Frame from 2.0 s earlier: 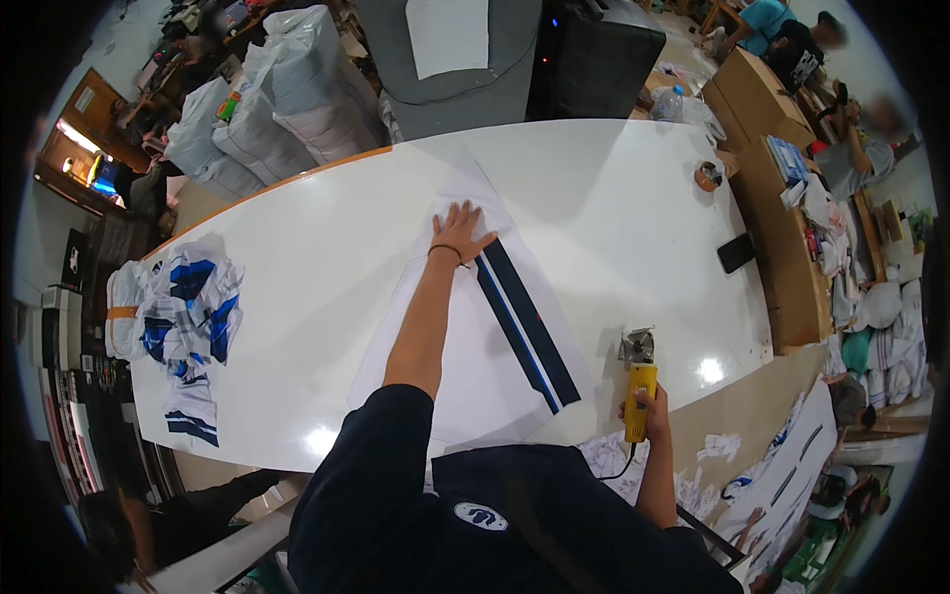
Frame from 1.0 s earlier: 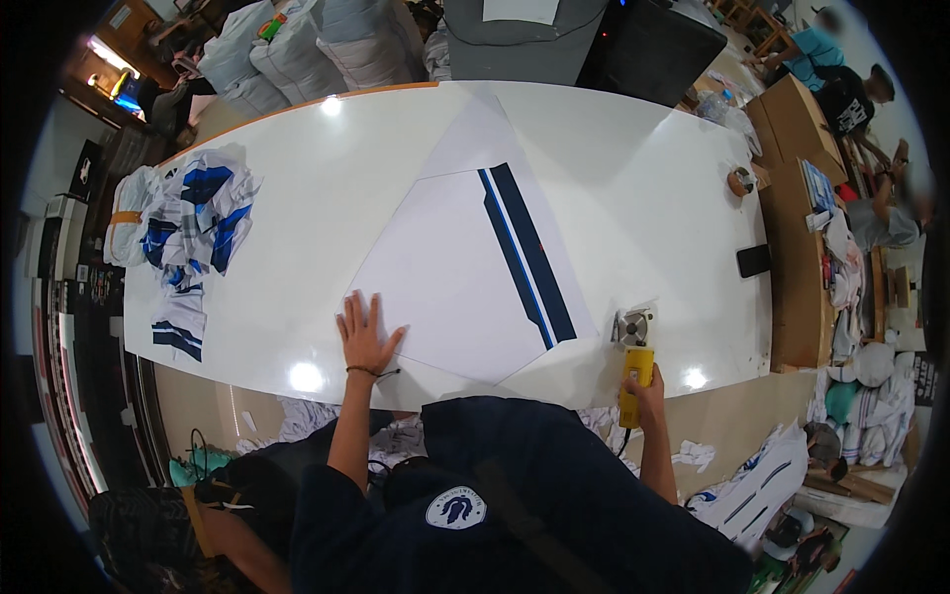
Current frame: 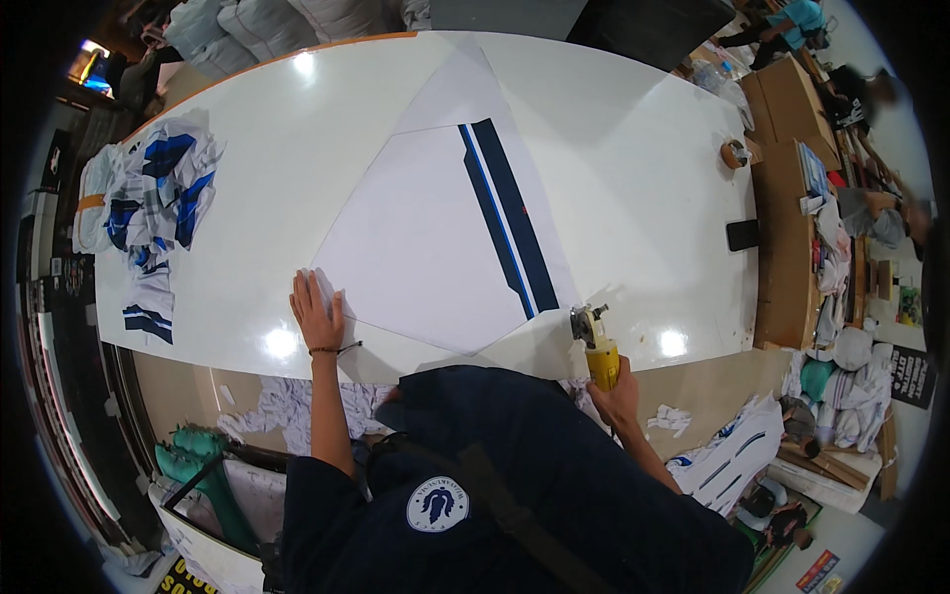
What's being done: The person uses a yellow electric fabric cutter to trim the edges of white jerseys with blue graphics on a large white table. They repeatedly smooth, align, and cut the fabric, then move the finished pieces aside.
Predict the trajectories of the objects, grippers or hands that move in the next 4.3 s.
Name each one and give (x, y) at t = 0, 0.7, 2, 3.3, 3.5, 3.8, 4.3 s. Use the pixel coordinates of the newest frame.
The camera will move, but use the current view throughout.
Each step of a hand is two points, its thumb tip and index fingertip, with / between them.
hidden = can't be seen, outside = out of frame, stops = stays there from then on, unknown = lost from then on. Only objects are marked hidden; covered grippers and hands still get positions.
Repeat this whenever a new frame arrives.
yellow electric fabric cutter: (600, 353) (589, 346) (587, 323) (552, 203) (545, 182) (534, 154) (525, 126)
white fabric panel with navy striped band: (442, 230) (442, 233) hidden (435, 239) (434, 239) (430, 241) (427, 246)
right hand: (592, 382)/(613, 359) (582, 371)/(605, 353) (582, 354)/(604, 335) (548, 230)/(571, 209) (541, 209)/(565, 190) (530, 180)/(555, 161) (520, 152)/(543, 133)

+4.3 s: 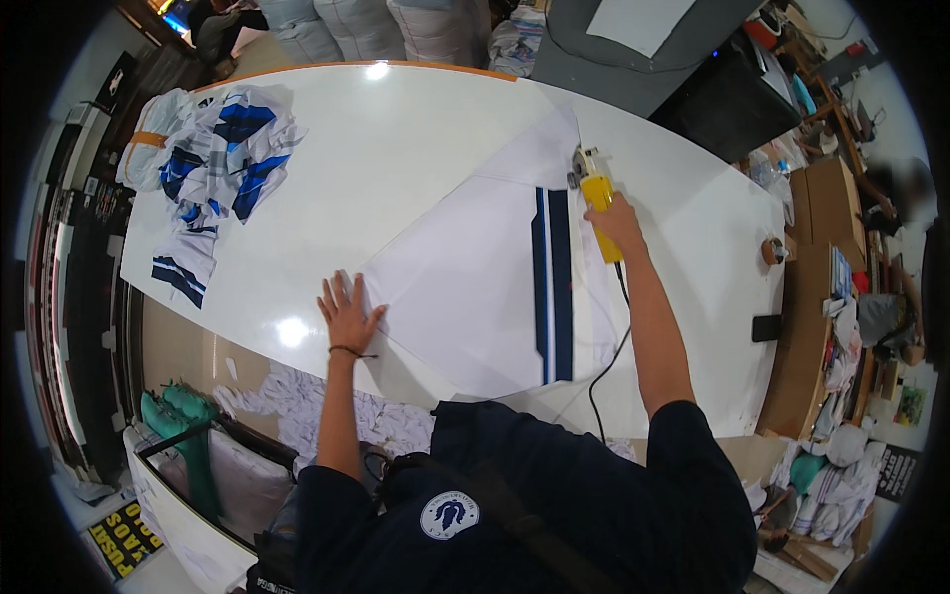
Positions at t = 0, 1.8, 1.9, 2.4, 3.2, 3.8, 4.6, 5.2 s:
yellow electric fabric cutter: (597, 193) (572, 326) (567, 314) (551, 304) (513, 283) (460, 241) (657, 383) (637, 449)
white fabric panel with navy striped band: (482, 285) (415, 331) (413, 325) (408, 321) (408, 322) (423, 311) (442, 298) (538, 312)
left hand: (382, 307)/(355, 276) (462, 361)/(428, 318) stops
right hand: (588, 217)/(610, 202) (579, 354)/(592, 318) (574, 342)/(585, 306) (560, 330)/(569, 298) (521, 310)/(534, 273) (470, 268)/(488, 238) (651, 388)/(651, 389) (627, 452)/(631, 451)

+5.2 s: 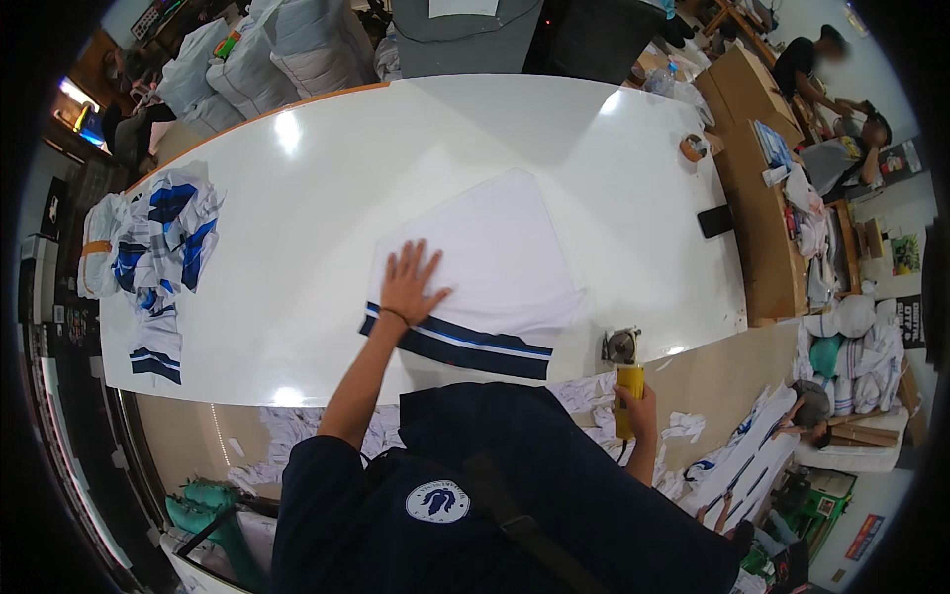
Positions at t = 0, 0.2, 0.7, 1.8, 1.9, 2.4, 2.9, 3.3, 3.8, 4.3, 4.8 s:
yellow electric fabric cutter: (628, 383) (615, 366) (584, 365) (573, 326) (572, 321) (566, 289) (604, 258) (629, 230) (640, 201) stops
white fabric panel with navy striped band: (475, 282) (446, 272) (443, 269) (440, 273) (439, 271) (440, 272) (422, 266) (257, 300) (164, 348) (167, 333) hidden
left hand: (448, 290)/(438, 251) (416, 278)/(405, 237) (487, 384)/(508, 370) (470, 341)/(470, 312) (470, 342)/(471, 312) (470, 341)/(472, 311) (411, 295)/(385, 268) (214, 299)/(214, 299) (176, 319)/(148, 335) (337, 279)/(305, 267) unknown
right hand: (618, 389)/(623, 387) (607, 378)/(614, 373) (574, 385)/(600, 377) (565, 349)/(592, 342) (565, 343)/(591, 337) (562, 312)/(588, 305) (602, 249)/(604, 261) (627, 224)/(637, 227) (634, 193)/(636, 196) (576, 219)/(602, 201) (544, 382)/(554, 355)

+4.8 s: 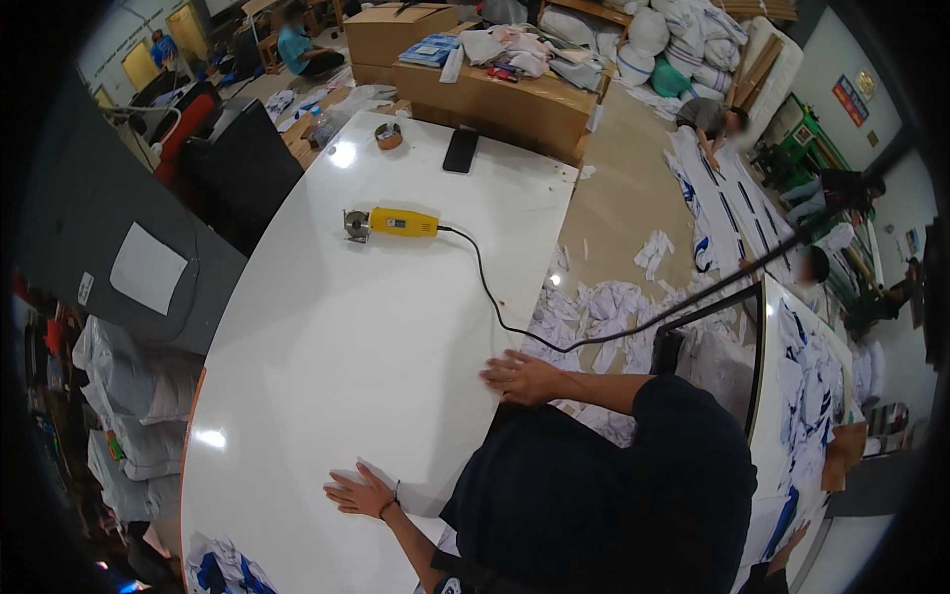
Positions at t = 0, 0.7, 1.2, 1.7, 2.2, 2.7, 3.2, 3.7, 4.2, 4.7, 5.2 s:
long white fabric with navy stripes: (704, 230) (704, 230) (704, 230) (704, 230) (704, 230) (704, 230) (709, 238) (708, 196) (717, 171) (699, 209) (686, 249)
white jersey fabric with blue graphics: hidden (691, 193) (691, 193) (691, 193) (691, 193) (691, 193) (697, 243) (694, 197) (700, 146) hidden hidden
right hand: (502, 402)/(484, 382) (565, 421)/(562, 415) (684, 373)/(657, 366) (686, 285)/(668, 271) (685, 244)/(680, 249) (685, 274)/(688, 280) (684, 273)/(694, 277) (673, 236)/(669, 237) (707, 228)/(697, 230) (680, 208)/(663, 193) (661, 207)/(646, 207)

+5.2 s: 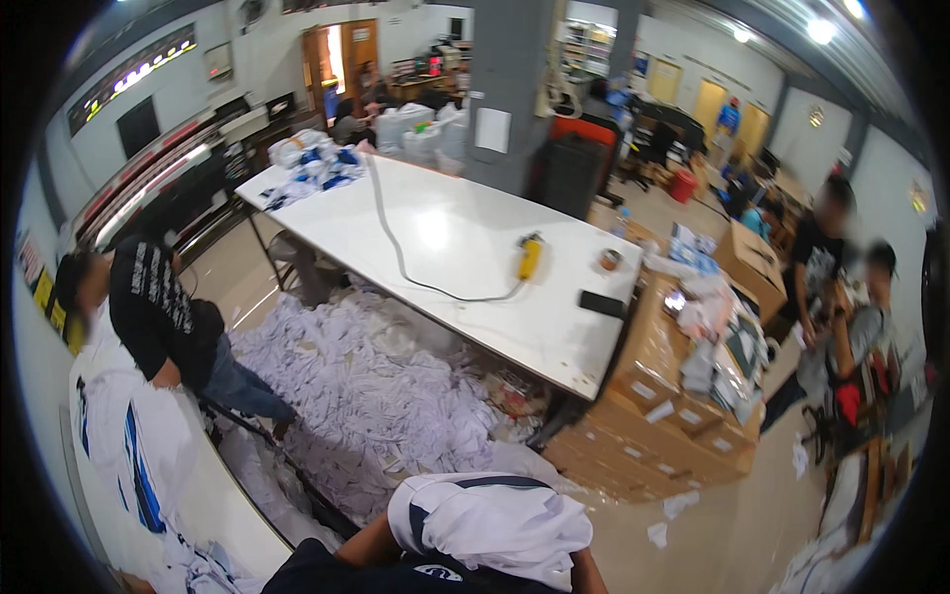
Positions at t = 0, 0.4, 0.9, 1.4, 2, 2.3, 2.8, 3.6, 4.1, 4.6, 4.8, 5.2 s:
yellow electric fabric cutter: (528, 258) (528, 258) (528, 258) (528, 258) (528, 258) (528, 258) (528, 258) (528, 258) (548, 268) (546, 288) (522, 276) (467, 232)
long white fabric with navy stripes: (497, 520) (432, 438) (357, 389) (316, 251) (348, 179) (387, 153) (395, 137) (494, 267) (492, 269) (492, 269) (492, 269) (502, 276)
white jersey fabric with blue graphics: hidden hidden hidden hidden (297, 174) (311, 153) (328, 142) (373, 161) (376, 213) (384, 207) (385, 212) (387, 214)
right hand: (560, 503)/(564, 489) (534, 389)/(533, 378) (426, 310)/(422, 309) (379, 208)/(376, 210) (435, 179)/(438, 166) (484, 153)/(489, 149) (532, 145)/(556, 140) (491, 256)/(507, 255) (542, 277)/(556, 293) (547, 293)/(550, 308) (516, 284)/(527, 294) (458, 245)/(470, 252)

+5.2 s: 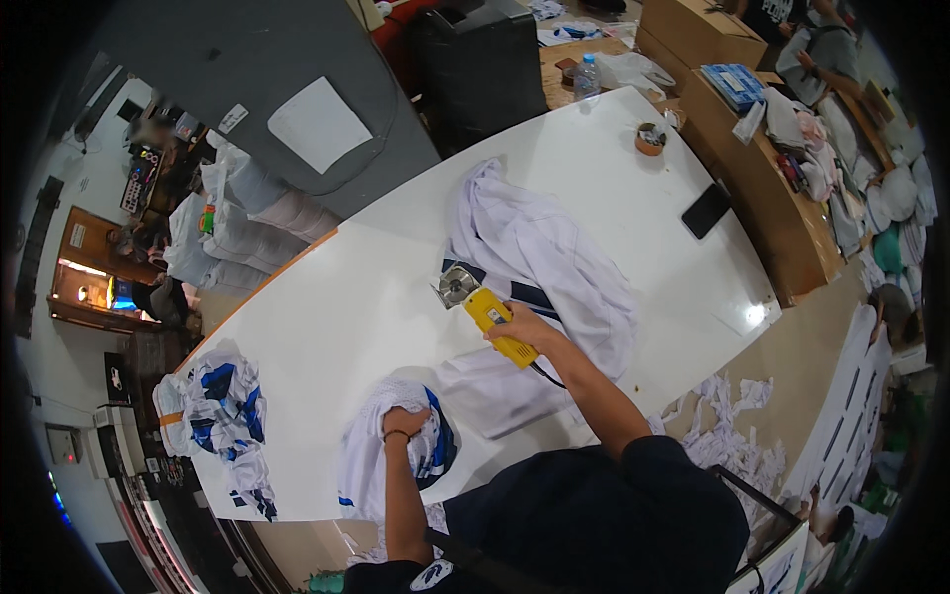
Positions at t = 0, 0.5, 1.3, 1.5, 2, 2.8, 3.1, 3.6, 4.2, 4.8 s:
yellow electric fabric cutter: (490, 316) (599, 257) (563, 332) (634, 330) (641, 326) (593, 324) stops
long white fabric with navy stripes: (557, 290) (593, 282) (627, 265) (621, 247) (638, 243) stops
white jersey fabric with blue graphics: (393, 443) (391, 446) (392, 448) (394, 446) (391, 448) (411, 442) (371, 409) (398, 424) (322, 373) (397, 399)
left hand: (429, 413)/(406, 411) (436, 420)/(410, 420) (436, 415)/(410, 410) (439, 414)/(414, 408) (440, 410)/(425, 407) (441, 419)/(445, 406) (403, 445)/(380, 398) (396, 447)/(399, 419) (245, 407)/(246, 376) (377, 452)/(386, 412)
right hand: (490, 336)/(494, 314) (595, 278)/(596, 260) (572, 356)/(567, 322) (640, 353)/(635, 319) (644, 348)/(651, 315) (501, 414)/(473, 364) (361, 365)/(358, 330) (241, 311)/(260, 332) (569, 55)/(584, 50) (440, 445)/(434, 423)

